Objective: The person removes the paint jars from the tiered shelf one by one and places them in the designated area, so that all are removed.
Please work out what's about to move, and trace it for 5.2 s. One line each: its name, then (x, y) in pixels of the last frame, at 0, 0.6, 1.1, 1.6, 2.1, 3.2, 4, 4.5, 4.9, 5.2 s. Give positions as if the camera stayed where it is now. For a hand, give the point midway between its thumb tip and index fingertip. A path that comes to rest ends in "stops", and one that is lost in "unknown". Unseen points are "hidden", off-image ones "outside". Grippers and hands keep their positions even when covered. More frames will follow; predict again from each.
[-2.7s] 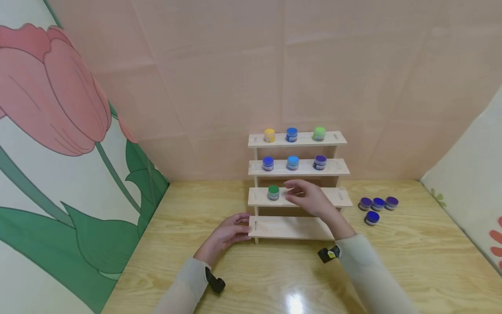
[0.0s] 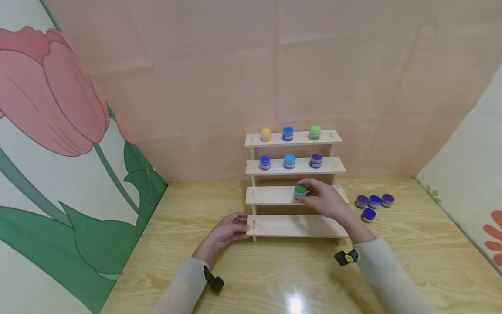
dark green paint jar: (300, 192) (329, 195) (351, 198) (370, 203) (381, 207) (387, 214) stops
right hand: (308, 192) (336, 194) (358, 197) (378, 201) (390, 206) (395, 212) (393, 210) (382, 185) (365, 172) (353, 165)

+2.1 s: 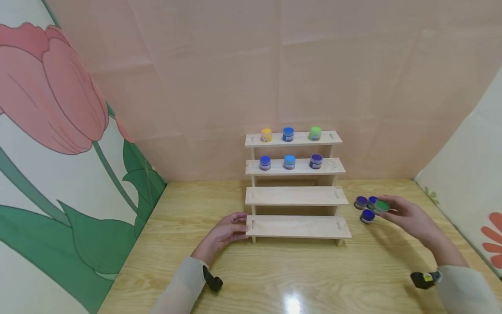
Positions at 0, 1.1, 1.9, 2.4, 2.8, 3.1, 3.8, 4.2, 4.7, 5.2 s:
right hand: (389, 207) (394, 213) (392, 211) (382, 186) (365, 173) (353, 166) (336, 160) (329, 159) (324, 160) (332, 160)

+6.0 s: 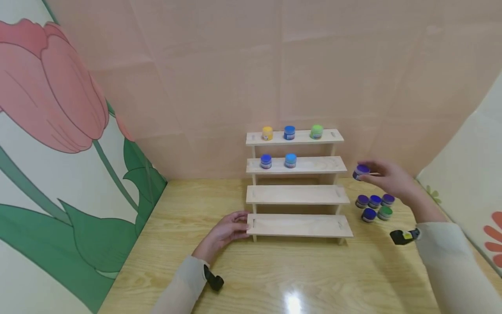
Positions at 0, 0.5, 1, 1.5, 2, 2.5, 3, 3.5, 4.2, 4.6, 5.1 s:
purple paint jar: (362, 173) (382, 184) (398, 195) (403, 204) (403, 209) (401, 211) stops
right hand: (368, 170) (390, 181) (404, 193) (408, 201) (409, 206) (406, 208) (407, 206) (398, 183) (359, 168) (336, 163) (317, 160)

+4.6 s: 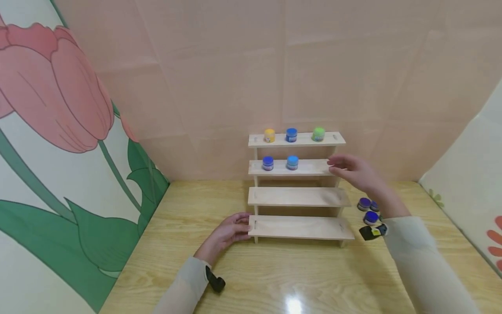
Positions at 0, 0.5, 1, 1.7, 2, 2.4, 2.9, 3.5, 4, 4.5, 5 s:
light blue paint jar: (292, 162) (292, 162) (292, 162) (293, 163) (298, 162) (311, 165) (336, 183) (360, 203) (378, 219) (382, 230) (382, 234)
right hand: (338, 165) (319, 162) (306, 160) (301, 161) (305, 160) (318, 164) (343, 181) (369, 200) (386, 218) (390, 229) (389, 233)

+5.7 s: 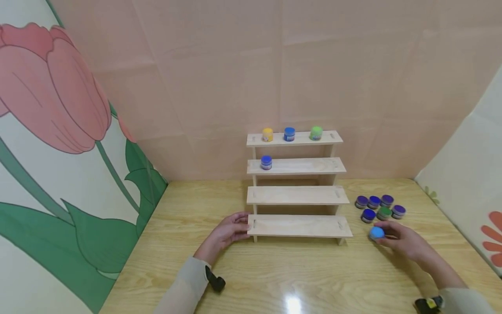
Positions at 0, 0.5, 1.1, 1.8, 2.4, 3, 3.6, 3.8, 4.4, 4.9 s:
royal blue paint jar: (266, 162) (266, 162) (266, 162) (266, 162) (266, 162) (266, 162) (267, 162) (266, 162) (267, 163) (276, 163)
right hand: (385, 233) (382, 218) (349, 191) (318, 173) (299, 165) (286, 160) (277, 159) (275, 159) (274, 161) (282, 161)

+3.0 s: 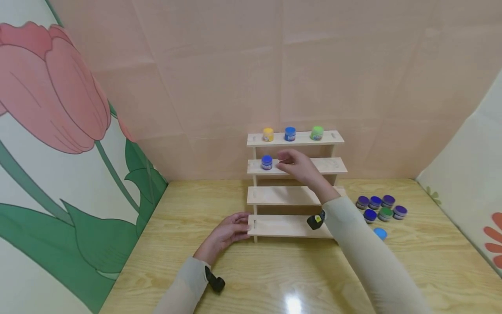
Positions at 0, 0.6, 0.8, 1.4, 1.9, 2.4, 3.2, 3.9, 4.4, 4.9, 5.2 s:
royal blue paint jar: (267, 162) (267, 162) (267, 162) (267, 163) (277, 163) (292, 165) (326, 181) (362, 194) (380, 202) (392, 214) (395, 218)
right hand: (287, 160) (277, 159) (276, 159) (274, 161) (283, 161) (298, 165) (332, 179) (371, 191) (389, 200) (401, 212) (402, 216)

